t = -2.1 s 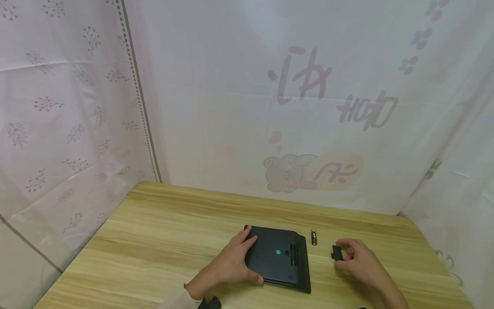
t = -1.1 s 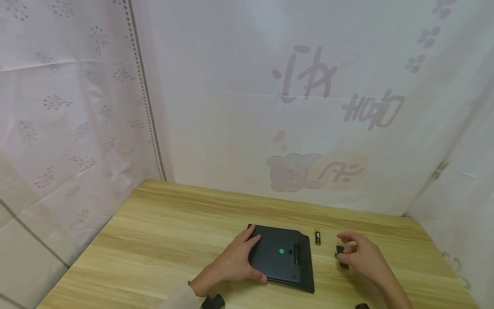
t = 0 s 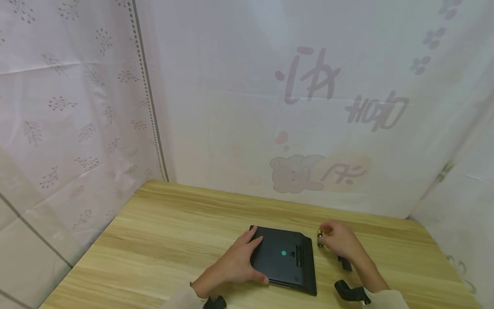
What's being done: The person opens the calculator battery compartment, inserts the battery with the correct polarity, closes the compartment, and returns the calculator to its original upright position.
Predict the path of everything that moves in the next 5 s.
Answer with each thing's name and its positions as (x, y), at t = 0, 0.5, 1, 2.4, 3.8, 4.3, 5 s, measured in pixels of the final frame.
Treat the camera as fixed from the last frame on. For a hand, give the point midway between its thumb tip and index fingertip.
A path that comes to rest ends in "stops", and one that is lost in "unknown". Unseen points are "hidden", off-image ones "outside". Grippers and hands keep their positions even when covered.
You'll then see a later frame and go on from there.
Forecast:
black and gold battery: (320, 239) (320, 237) (319, 237) (322, 239) (318, 245) (316, 244) (310, 245)
right hand: (327, 233) (325, 235) (325, 235) (329, 235) (325, 242) (322, 241) (315, 242)

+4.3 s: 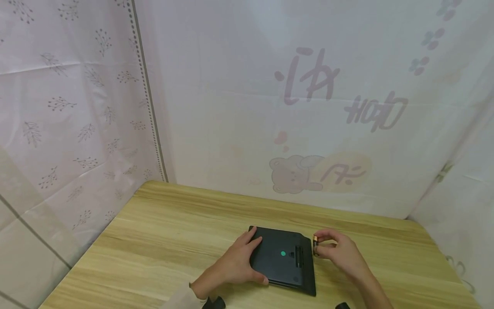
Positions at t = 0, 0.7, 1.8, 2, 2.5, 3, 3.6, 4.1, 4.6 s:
black and gold battery: (315, 245) (309, 246) (300, 248) (299, 248) (298, 249) stops
right hand: (321, 241) (315, 243) (307, 246) (306, 246) (305, 247) (305, 248) (306, 249) (305, 254) (305, 260)

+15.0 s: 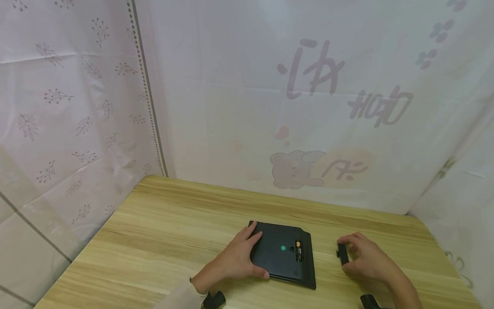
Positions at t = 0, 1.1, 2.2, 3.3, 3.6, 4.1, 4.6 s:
black battery compartment cover: (343, 253) (339, 253) (333, 252) (324, 251) (321, 252) (315, 252) (310, 251)
right hand: (347, 254) (343, 254) (337, 253) (328, 254) (325, 254) (320, 253) (316, 253)

